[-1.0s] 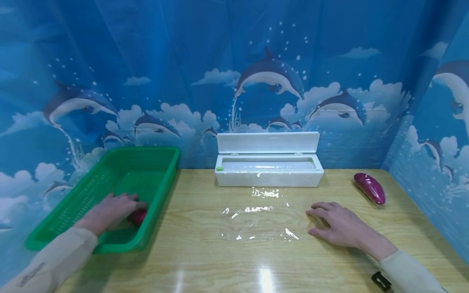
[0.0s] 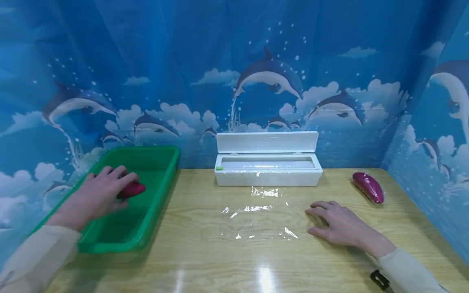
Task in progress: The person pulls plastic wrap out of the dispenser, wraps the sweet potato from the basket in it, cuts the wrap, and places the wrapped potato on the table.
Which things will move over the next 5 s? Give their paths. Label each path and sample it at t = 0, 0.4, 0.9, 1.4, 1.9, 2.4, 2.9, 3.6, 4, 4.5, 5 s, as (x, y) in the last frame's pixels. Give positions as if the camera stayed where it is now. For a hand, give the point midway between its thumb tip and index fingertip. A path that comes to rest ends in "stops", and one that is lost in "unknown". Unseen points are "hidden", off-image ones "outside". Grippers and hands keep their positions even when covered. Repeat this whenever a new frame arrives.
purple sweet potato: (130, 190) (138, 181) (158, 180) (176, 177) (191, 170) (208, 168) (229, 171) (261, 197) (271, 200) (270, 201) (265, 199)
clear plastic wrap sheet: (259, 216) (259, 216) (259, 216) (259, 216) (259, 216) (259, 216) (259, 216) (259, 216) (259, 216) (259, 216) (275, 215)
left hand: (133, 195) (142, 182) (162, 182) (180, 179) (195, 174) (212, 172) (234, 175) (264, 199) (275, 202) (275, 201) (236, 231)
right hand: (306, 221) (306, 221) (306, 221) (306, 221) (306, 221) (306, 221) (306, 221) (306, 221) (306, 221) (314, 215) (324, 238)

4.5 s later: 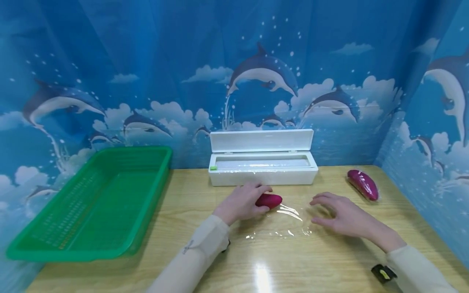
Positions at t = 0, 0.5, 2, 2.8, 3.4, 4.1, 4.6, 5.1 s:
purple sweet potato: (266, 201) (253, 197) stops
clear plastic wrap sheet: (274, 218) (271, 218) (264, 199) (263, 198) (261, 197) (244, 192) stops
left hand: (270, 201) (231, 232) (221, 189) (217, 189) (207, 175) (215, 167) stops
right hand: (310, 214) (320, 238) (312, 193) (310, 195) (315, 191) (287, 176) (238, 166) (215, 167)

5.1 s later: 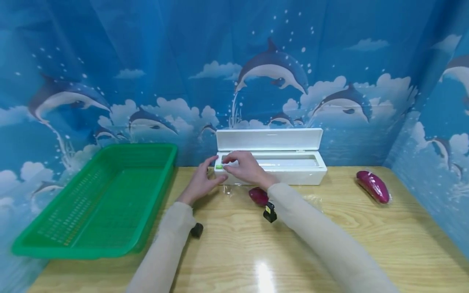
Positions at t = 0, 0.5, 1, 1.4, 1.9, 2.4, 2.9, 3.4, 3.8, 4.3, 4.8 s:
green slide cutter: (219, 166) (219, 166) (222, 166) (228, 167) (240, 168) (251, 167) (269, 168) (269, 167) (271, 167) (295, 167) (304, 167)
right hand: (222, 166) (219, 168) (222, 169) (226, 170) (237, 170) (248, 170) (266, 170) (266, 170) (268, 170) (293, 170) (303, 170)

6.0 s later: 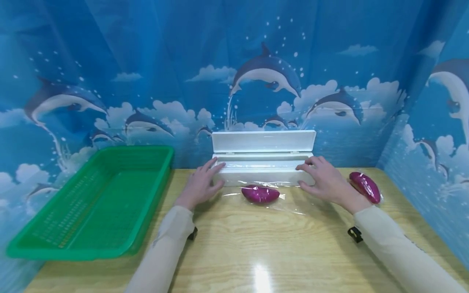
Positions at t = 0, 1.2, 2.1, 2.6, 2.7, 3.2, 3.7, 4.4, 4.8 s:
purple sweet potato: (260, 194) (258, 197) (257, 198) (254, 201) (254, 201) (254, 202) (253, 201) (250, 200) (253, 202)
clear plastic wrap sheet: (264, 195) (257, 199) (257, 200) (254, 202) (254, 202) (253, 203) (253, 201) (250, 200) (253, 203)
left hand: (225, 172) (241, 176) (244, 181) (248, 191) (249, 195) (248, 190) (249, 200) (245, 193) (248, 197)
right hand: (298, 177) (266, 197) (265, 202) (260, 201) (260, 199) (258, 194) (261, 197) (258, 201) (263, 200)

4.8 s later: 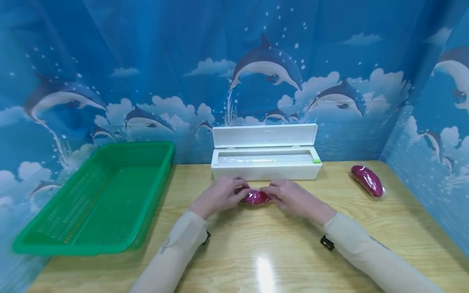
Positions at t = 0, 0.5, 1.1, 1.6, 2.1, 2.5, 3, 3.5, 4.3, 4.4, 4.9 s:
purple sweet potato: (254, 198) (257, 198) (264, 204) (266, 203) (263, 202) (262, 198) (265, 204) (267, 206) (322, 195) (333, 193) (350, 182)
clear plastic wrap sheet: (254, 198) (262, 197) (261, 205) (262, 203) (263, 202) (262, 198) (265, 204) (267, 206) (322, 195) (333, 193) (350, 182)
left hand: (249, 192) (251, 199) (259, 201) (244, 184) (250, 194) (251, 189) (256, 195) (257, 202) (235, 169) (235, 170) (238, 171)
right hand: (264, 196) (285, 194) (272, 194) (269, 202) (266, 202) (267, 195) (268, 199) (271, 208) (327, 198) (339, 196) (353, 187)

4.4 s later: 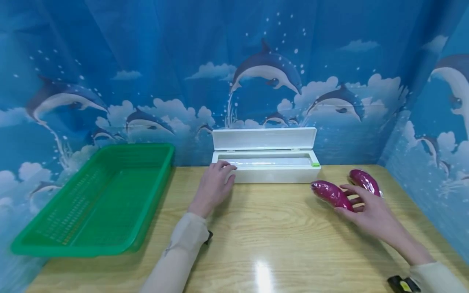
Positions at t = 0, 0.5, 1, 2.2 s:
purple sweet potato: (332, 195) (348, 185) (343, 183) (342, 182)
clear plastic wrap sheet: (332, 195) (348, 185) (343, 183) (342, 182)
right hand: (337, 199) (351, 190) (344, 185) (346, 185)

